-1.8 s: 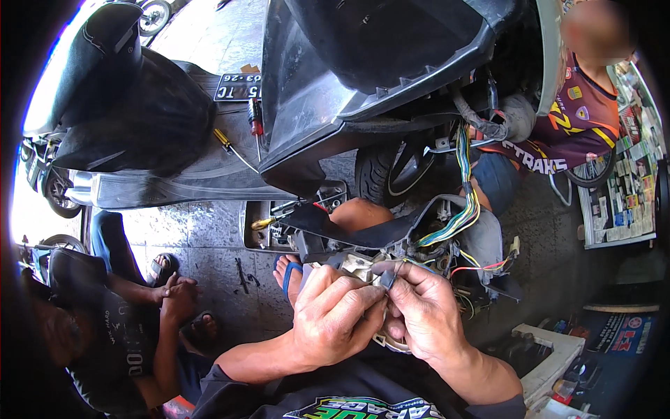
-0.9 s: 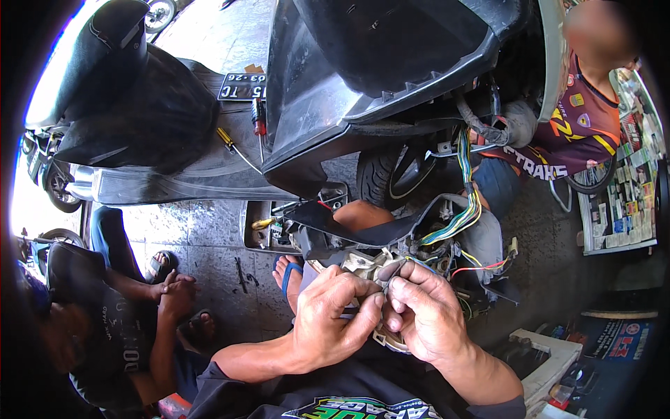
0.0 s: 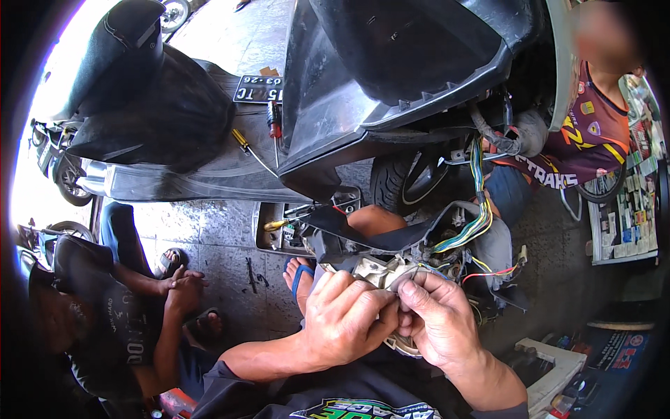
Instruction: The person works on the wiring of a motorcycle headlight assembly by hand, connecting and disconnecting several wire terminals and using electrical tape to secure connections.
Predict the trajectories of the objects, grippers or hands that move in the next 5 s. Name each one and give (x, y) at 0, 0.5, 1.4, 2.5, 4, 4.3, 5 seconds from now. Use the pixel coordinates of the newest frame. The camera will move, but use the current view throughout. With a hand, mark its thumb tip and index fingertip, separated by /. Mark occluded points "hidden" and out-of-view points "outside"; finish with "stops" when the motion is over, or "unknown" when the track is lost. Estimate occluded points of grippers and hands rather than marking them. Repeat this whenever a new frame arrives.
white headlight housing with black cover and wiring: (385, 281) (399, 295) stops
roll of black electrical tape: hidden hidden hidden (524, 299) hidden (355, 295) (242, 166)
left hand: (388, 303)/(388, 295) (371, 292)/(366, 292) (266, 272)/(267, 241) (511, 329)/(536, 278) outside (293, 328)/(345, 315) (247, 172)/(223, 151)
right hand: (405, 283)/(400, 289) (413, 287)/(386, 288) (431, 334)/(436, 331) (520, 317)/(537, 308) outside outside (554, 330)/(567, 226)

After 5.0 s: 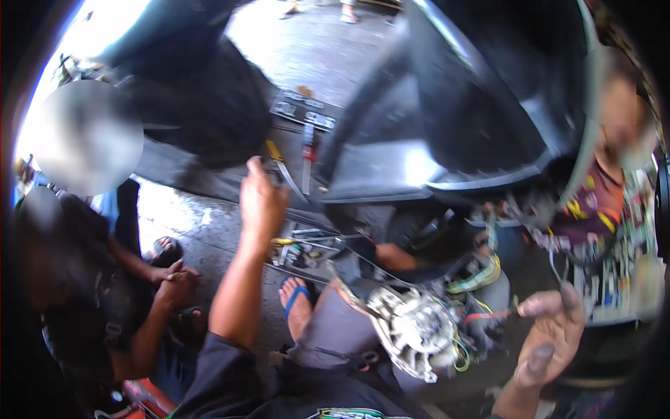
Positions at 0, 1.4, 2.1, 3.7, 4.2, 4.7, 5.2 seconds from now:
left hand: (278, 187)/(260, 161) (427, 358)/(433, 334) (421, 350)/(427, 329) (426, 359)/(433, 347) (424, 357)/(437, 347) (422, 353)/(431, 336) (414, 359)/(437, 349)
right hand: (545, 356)/(559, 284) (450, 373)/(453, 370) (446, 360)/(439, 357) (431, 346)/(433, 342) (439, 349)/(440, 339) (437, 353)/(434, 346) (455, 344)/(437, 346)

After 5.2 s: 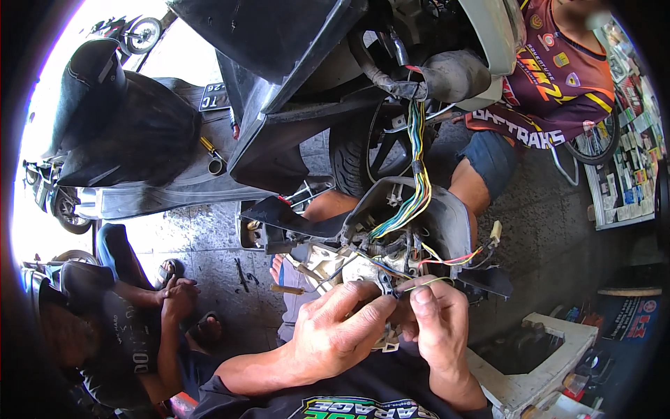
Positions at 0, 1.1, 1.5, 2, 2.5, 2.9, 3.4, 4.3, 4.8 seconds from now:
white headlight housing with black cover and wiring: (358, 274) (357, 275) (357, 278) (356, 278) (358, 286) (366, 282) (366, 278) (382, 293) (382, 293)
left hand: (374, 316)/(391, 301) (381, 310)/(386, 296) (374, 312)/(362, 292) (378, 313)/(354, 291) (371, 359)/(348, 333) (374, 342)/(362, 308) (375, 340)/(368, 309) (281, 336)/(260, 303) (257, 291)/(242, 277)
right hand: (415, 291)/(399, 295) (402, 307)/(400, 305) (386, 296)/(380, 288) (384, 298)/(388, 295) (402, 292)/(404, 287) (402, 299)/(410, 288) (400, 296)/(409, 286) (541, 334)/(529, 321) (440, 292)/(437, 293)

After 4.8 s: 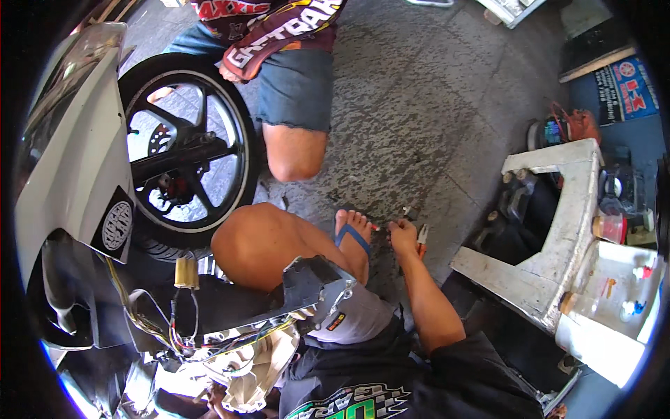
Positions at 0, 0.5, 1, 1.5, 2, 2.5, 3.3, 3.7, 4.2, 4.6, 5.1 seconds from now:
white headlight housing with black cover and wiring: (239, 361) (239, 361) (244, 347) (233, 337) (216, 348) (229, 352) (239, 343) (237, 343) (235, 347) (220, 363) (229, 345)
grey connector with yellow and green wires: (288, 325) (288, 325) (288, 325) (260, 275) (261, 284) (296, 355) (296, 361) (296, 361) (296, 361) (316, 354) (302, 377)
left hand: (219, 380)/(210, 373) (228, 383)/(225, 378) (263, 390)/(243, 380) (218, 330)/(205, 316) (162, 342)/(171, 318) (184, 346)/(172, 335) (212, 342)/(189, 330) (221, 383)/(197, 364) (205, 364)/(190, 363) (233, 400)/(210, 377) (282, 363)/(276, 348)
right hand: (391, 222)/(390, 223) (380, 202)/(376, 200) (340, 282)/(318, 245) (285, 270)/(282, 221) (291, 279)/(289, 233) (314, 362)/(317, 317) (317, 269)/(307, 250) (317, 270)/(306, 253) (340, 332)/(334, 308) (329, 336)/(324, 314) (317, 357)/(317, 324)

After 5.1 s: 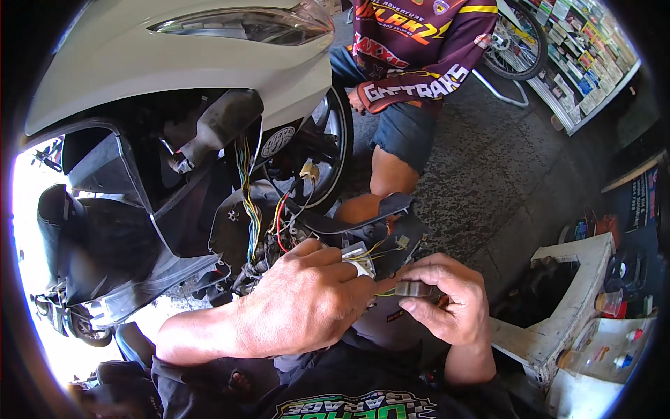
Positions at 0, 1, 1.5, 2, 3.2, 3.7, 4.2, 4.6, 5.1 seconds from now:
white headlight housing with black cover and wiring: (340, 270) (340, 270) (331, 292) (324, 280) (306, 261) (296, 274) (304, 282) (308, 285) (298, 294)
grey connector with yellow and green wires: (411, 289) (390, 276) (386, 267) (370, 244) (347, 233) (354, 237) (358, 246) (366, 253) hidden
left hand: (361, 307)/(367, 288) (382, 285)/(380, 272) (367, 264)/(365, 268) (359, 225)/(347, 250) (332, 226)/(360, 232) (358, 245)/(372, 247) (353, 243)/(356, 254) (349, 261)/(348, 259) (374, 270)/(362, 262)
right hand: (398, 303)/(407, 277) (398, 285)/(399, 266) (404, 278)/(398, 265) (383, 270)/(397, 256) (366, 262)/(383, 244) (361, 255)/(374, 239) (365, 262)/(377, 245) (371, 273)/(377, 246) (391, 262)/(383, 237)

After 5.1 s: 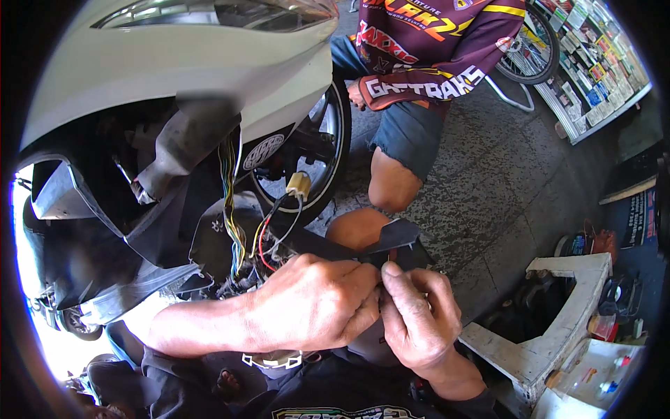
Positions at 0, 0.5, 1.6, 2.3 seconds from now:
white headlight housing with black cover and wiring: (288, 330) (300, 318) (299, 311) (302, 313)
left hand: (371, 303)/(358, 292) (370, 263)/(373, 254) (376, 257)/(378, 230) (380, 272)/(386, 236)
right hand: (390, 291)/(384, 270) (421, 258)/(425, 250) (422, 245)/(423, 236) (419, 257)/(432, 228)

